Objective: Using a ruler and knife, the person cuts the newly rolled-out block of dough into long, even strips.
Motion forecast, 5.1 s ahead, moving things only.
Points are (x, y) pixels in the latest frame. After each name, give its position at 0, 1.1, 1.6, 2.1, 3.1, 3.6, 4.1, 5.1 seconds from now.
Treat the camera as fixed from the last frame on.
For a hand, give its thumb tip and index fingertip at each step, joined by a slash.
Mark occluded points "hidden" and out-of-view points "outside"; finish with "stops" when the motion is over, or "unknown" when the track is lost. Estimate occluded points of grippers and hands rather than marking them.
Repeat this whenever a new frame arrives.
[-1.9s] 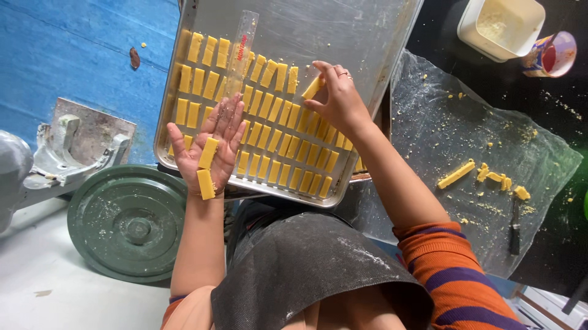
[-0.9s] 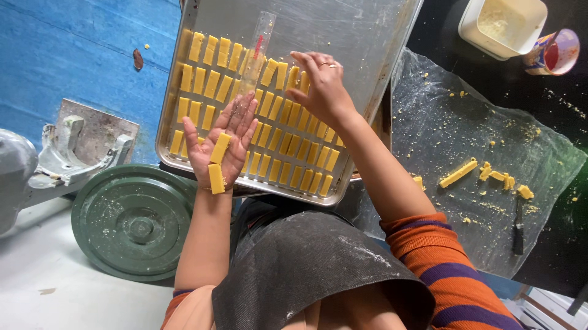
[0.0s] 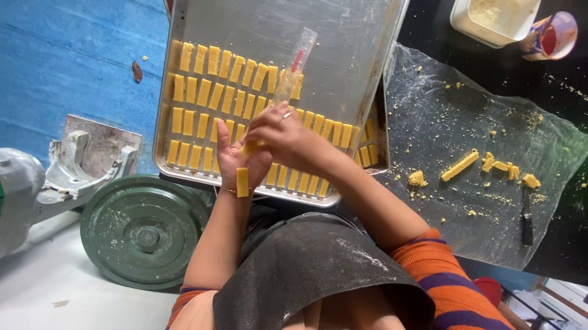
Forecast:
clear plastic ruler: (291, 73) (244, 65) (280, 44) (251, 32) (347, 91) (426, 123) hidden hidden
black-handled knife: (526, 215) (526, 215) (526, 215) (526, 215) (526, 215) (526, 215) (505, 206) (380, 61)
yellow dough strip: (252, 147) (311, 87) stops
yellow dough strip: (243, 182) (215, 184) (244, 164) (266, 149) (320, 87) stops
left hand: (216, 124)/(267, 106) (177, 130)/(229, 101) (207, 102)/(260, 78) (243, 107)/(244, 78) (321, 168)/(321, 133) (406, 152)/(408, 137) (408, 172)/(407, 155) (120, 147)/(93, 140)
right hand: (260, 142)/(252, 134) (310, 107)/(309, 61) (263, 188)/(245, 149) (270, 167)/(264, 131) (378, 141)/(388, 121) (523, 239)/(547, 232) (504, 219)/(516, 213) (385, 78)/(387, 60)

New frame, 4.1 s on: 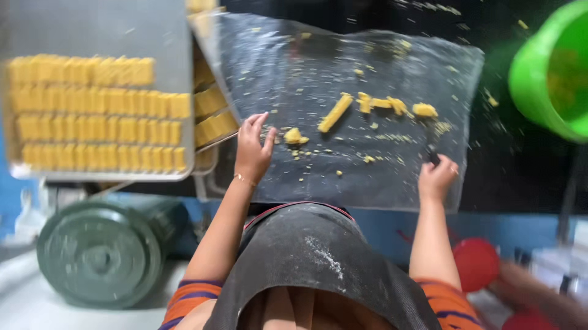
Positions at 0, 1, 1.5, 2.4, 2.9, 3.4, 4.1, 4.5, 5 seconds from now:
black-handled knife: (432, 151) (179, 26) (177, 17) (152, 30) (159, 36) (153, 35) (149, 27) (176, 39) (179, 43)
left hand: (273, 131)/(266, 114) outside outside (4, 154)/outside outside outside outside stops
right hand: (432, 164)/(439, 155) (176, 38)/(163, 20) (171, 11)/(164, 8) (141, 28)/(134, 11) (151, 34)/(136, 16) (146, 29)/(142, 45) (135, 13)/(130, 23) (167, 35)/(164, 44) (170, 36)/(162, 28)

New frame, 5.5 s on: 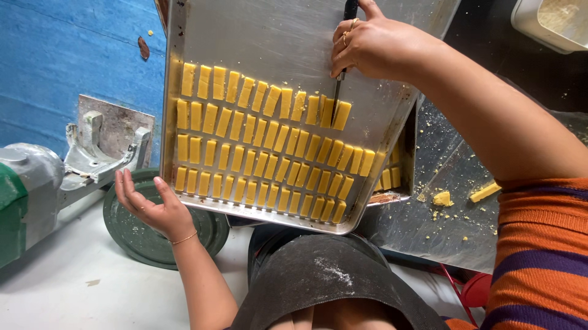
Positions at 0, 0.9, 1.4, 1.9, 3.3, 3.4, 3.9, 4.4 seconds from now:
black-handled knife: (343, 62) (366, 67) (364, 68) (361, 66) (300, 60) stops
left hand: (151, 179)/(126, 172) (151, 177)/(125, 168) (151, 177)/(127, 169) (151, 178)/(126, 170) (136, 195)/(112, 190) stops
right hand: (343, 49)/(340, 59) (373, 61)/(356, 75) (366, 67)/(366, 57) (368, 34)/(362, 45) (320, 46)/(300, 54) (320, 46)/(300, 54) (319, 42)/(302, 51) (312, 44)/(297, 55)

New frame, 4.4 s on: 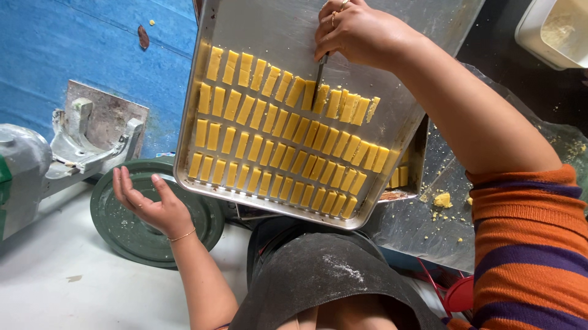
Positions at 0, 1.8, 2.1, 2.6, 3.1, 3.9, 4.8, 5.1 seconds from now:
black-handled knife: (324, 55) hidden (493, 166) hidden hidden (482, 194) stops
small dough sliver: hidden (326, 86) (326, 86) (326, 86) (324, 86) (335, 68) stops
crumbly dough trimming: (342, 101) (342, 101) (342, 101) (342, 101) (343, 101) (346, 101) (348, 78) (348, 78)
left hand: (149, 177)/(125, 170) (149, 173)/(123, 165) (160, 155)/(134, 143) (211, 121)/(196, 97) (210, 115)/(198, 90) (174, 91)/(155, 66) stops

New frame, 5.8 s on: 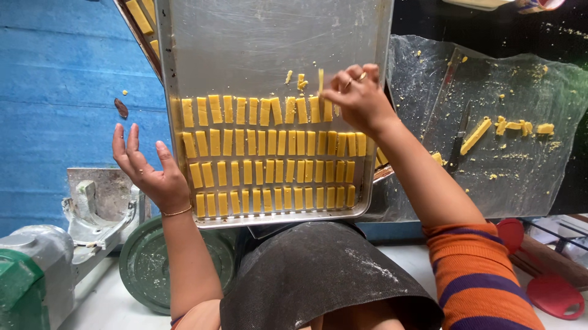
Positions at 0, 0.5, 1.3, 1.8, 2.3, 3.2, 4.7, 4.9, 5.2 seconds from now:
small dough sliver: (288, 77) (288, 77) (288, 77) (288, 77) (288, 77) (288, 77) (338, 92) (335, 82) (333, 83)
crumbly dough trimming: (301, 82) (301, 82) (301, 82) (301, 82) (301, 82) (301, 82) (339, 94) (337, 83) (336, 85)
long thin dough sliver: (321, 83) (323, 71) (323, 71) (323, 71) (323, 71) (323, 71) (341, 92) (339, 84) (338, 85)
thin ragged dough sliver: (337, 110) (336, 93) (333, 76) (333, 76) (333, 76) (333, 76) (341, 93) (339, 83) (337, 85)
left hand: (157, 142)/(137, 126) (156, 142)/(135, 127) (175, 146)/(157, 129) (175, 143)/(158, 126) (174, 142)/(155, 126) (171, 142)/(153, 126) (162, 150)/(143, 134) (170, 145)/(151, 130) (173, 148)/(154, 133)
right hand: (342, 90)/(327, 99) (352, 98)/(342, 105) (281, 123)/(270, 89) (290, 126)/(282, 85) (303, 124)/(295, 84) (322, 126)/(319, 81) (338, 107)/(326, 84) (331, 104)/(330, 92) (337, 91)/(328, 91)

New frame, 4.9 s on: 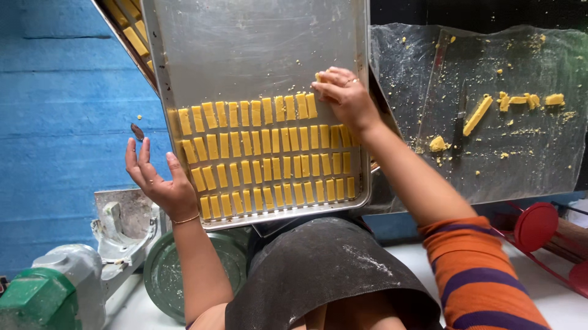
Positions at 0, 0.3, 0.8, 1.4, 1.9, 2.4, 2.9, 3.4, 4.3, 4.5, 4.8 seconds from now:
left hand: (168, 153)/(148, 140) (171, 154)/(151, 142) (165, 166)/(144, 153) (171, 163)/(154, 149) (176, 158)/(158, 141) (170, 160)/(152, 146) (162, 174)/(143, 161) (166, 163)/(147, 149) (175, 156)/(158, 142) (178, 157)/(160, 143) (190, 157)/(174, 143)
right hand: (319, 99)/(316, 87) (323, 85)/(315, 87) (329, 80)/(324, 76) (329, 94)/(316, 85) (351, 82)/(347, 75) (395, 82)/(378, 70) (311, 79)/(288, 89) (331, 60)/(311, 63) (341, 103)/(326, 87) (329, 97)/(324, 84) (327, 99)/(323, 104)

